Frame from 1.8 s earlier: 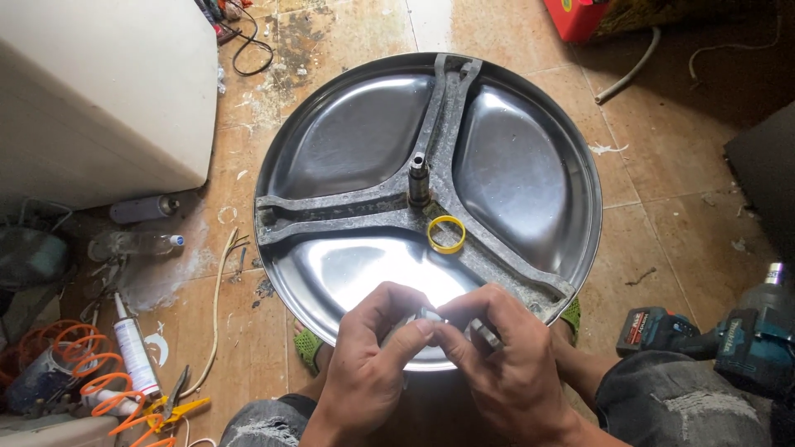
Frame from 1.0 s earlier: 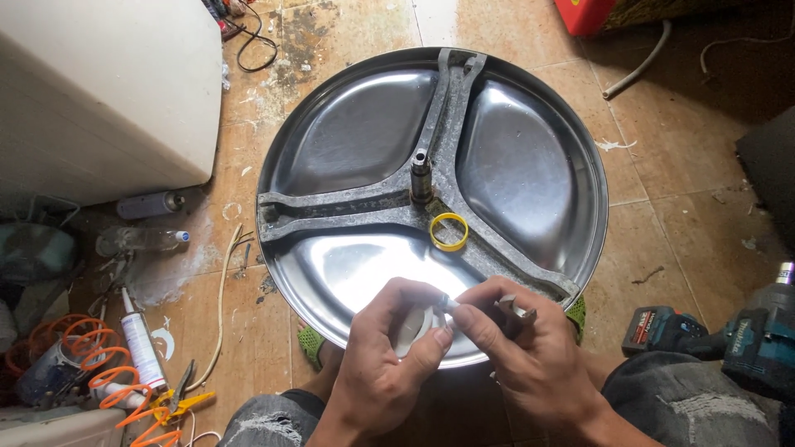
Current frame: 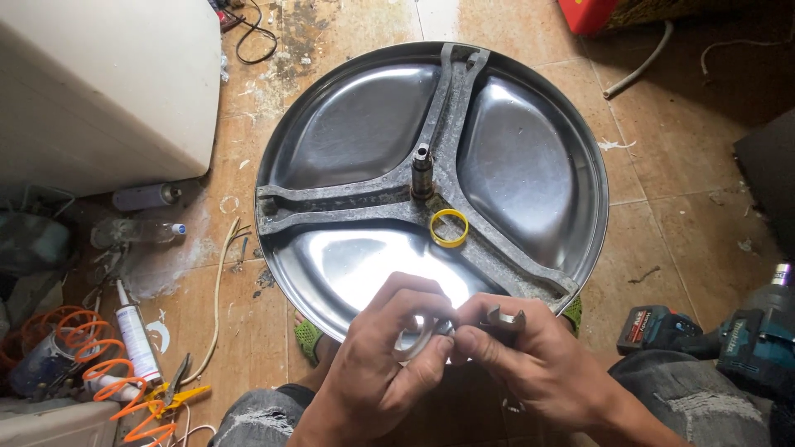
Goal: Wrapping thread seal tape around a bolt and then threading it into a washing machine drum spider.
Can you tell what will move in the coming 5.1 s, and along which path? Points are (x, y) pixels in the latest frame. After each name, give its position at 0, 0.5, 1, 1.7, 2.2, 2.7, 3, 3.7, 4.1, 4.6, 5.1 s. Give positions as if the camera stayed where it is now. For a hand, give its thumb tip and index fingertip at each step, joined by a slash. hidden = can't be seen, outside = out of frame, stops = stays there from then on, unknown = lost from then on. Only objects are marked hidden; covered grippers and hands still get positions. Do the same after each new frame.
white thread seal tape roll: (414, 338) (410, 337) (407, 328) (411, 330) (404, 334) (404, 332) (402, 331) (230, 392) (148, 420) hidden hidden
small steel bolt: (446, 328) (444, 316) (441, 314) (441, 313) (441, 314) (446, 309) (446, 316) (456, 333) (503, 396) outside outside
steel combination wrench: (506, 333) (504, 325) (507, 317) (495, 327) (500, 340) (498, 339) (490, 340) (550, 333) outside outside outside
left hand: (444, 341)/(452, 320) (438, 336)/(440, 319) (431, 320)/(435, 314) (437, 318)/(440, 317) (433, 319)/(436, 326) (441, 308)/(443, 323) (445, 313)/(433, 333) (461, 332)/(450, 364) (145, 390)/(156, 381) outside/(228, 438) unknown
right hand: (459, 334)/(456, 353) (452, 326)/(454, 324) (450, 325)/(448, 323) (449, 328)/(449, 328) (449, 332)/(452, 325) (447, 316)/(453, 321) (448, 325)/(458, 334) (474, 337)/(479, 341) (510, 423)/(497, 419) outside outside

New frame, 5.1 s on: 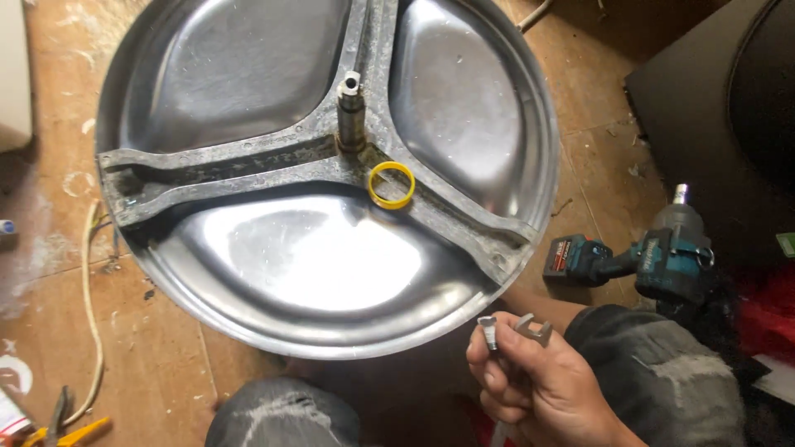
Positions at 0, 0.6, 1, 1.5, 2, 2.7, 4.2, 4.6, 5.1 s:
small steel bolt: (488, 330) (489, 391) (520, 372) (545, 359) (543, 259) (521, 251) (518, 256) (521, 248) (515, 251)
steel combination wrench: (517, 379) (514, 383) (577, 405) (610, 371) (578, 283) (556, 271) (537, 295) (538, 271) (549, 268)
right hand: (497, 321)/(474, 352) (484, 387)/(492, 406) (546, 366)/(523, 350) (549, 372)/(542, 350) (543, 265)/(550, 261) (524, 258)/(527, 252) (525, 249)/(513, 268) (519, 251)/(523, 252) (522, 252)/(522, 258)

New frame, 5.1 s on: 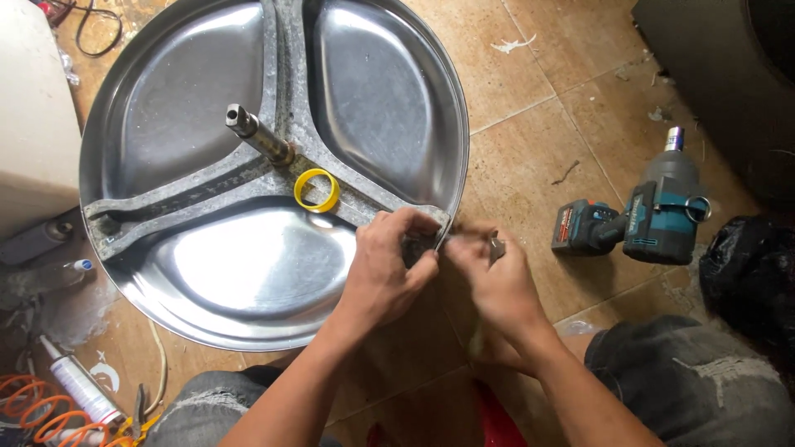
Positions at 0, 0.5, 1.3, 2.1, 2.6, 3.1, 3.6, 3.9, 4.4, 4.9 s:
steel combination wrench: (494, 251) (472, 300) (496, 252) (469, 235) (444, 319) (514, 222) (447, 334) (528, 234) (466, 238) (515, 245)
right hand: (458, 236)/(461, 241) (456, 228)/(447, 255) (475, 228)/(475, 247) (462, 239)/(453, 231) (448, 259)/(449, 259) (468, 239)/(459, 229) (450, 254)/(433, 263) (464, 243)/(464, 238) (460, 236)/(456, 237) (468, 242)/(464, 241)

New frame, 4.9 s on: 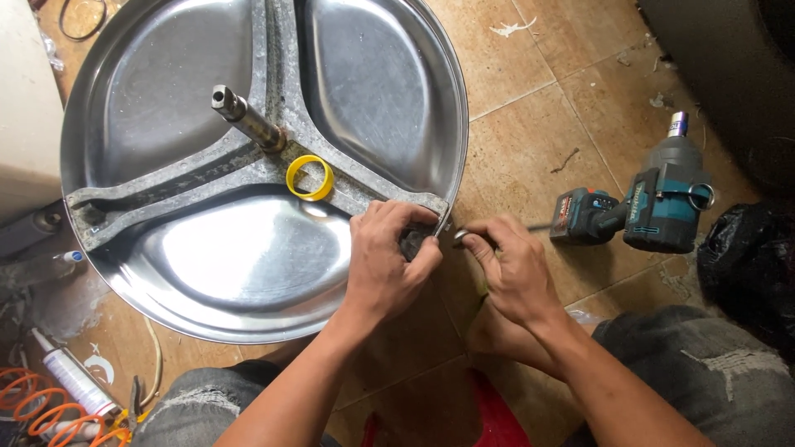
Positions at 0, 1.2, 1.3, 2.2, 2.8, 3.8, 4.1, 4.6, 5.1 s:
steel combination wrench: (515, 231) (497, 223) (493, 218) (496, 222) (444, 299) (453, 275) (470, 262) (496, 223) (495, 217)
right hand: (467, 229)/(463, 227) (463, 221)/(461, 219) (461, 219)/(458, 218) (463, 224)/(461, 221) (455, 227)/(442, 245) (455, 222)/(446, 245) (461, 226)/(452, 241) (457, 223)/(458, 221) (456, 216)/(458, 220)

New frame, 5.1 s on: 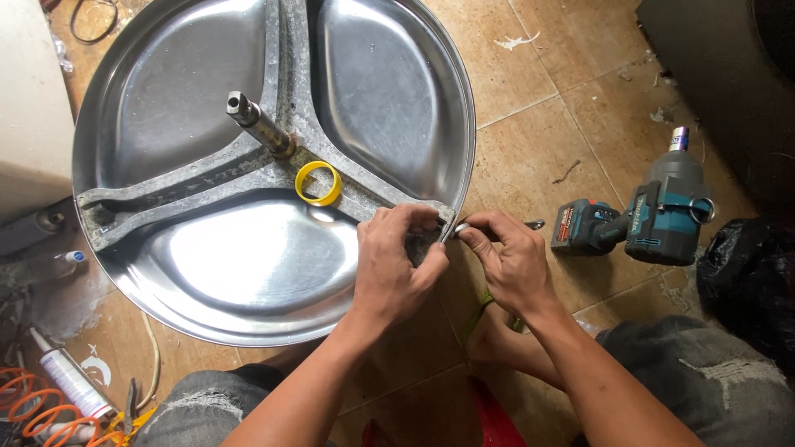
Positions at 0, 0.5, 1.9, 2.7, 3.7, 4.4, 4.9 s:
steel combination wrench: (499, 226) (456, 302) (455, 289) (493, 247) (494, 252) stops
right hand: (461, 224)/(463, 228) (460, 227)/(449, 251) (465, 221)/(446, 248) (449, 242)/(458, 238) (446, 237)/(457, 233) (457, 233)/(457, 244) (459, 232)/(463, 240)

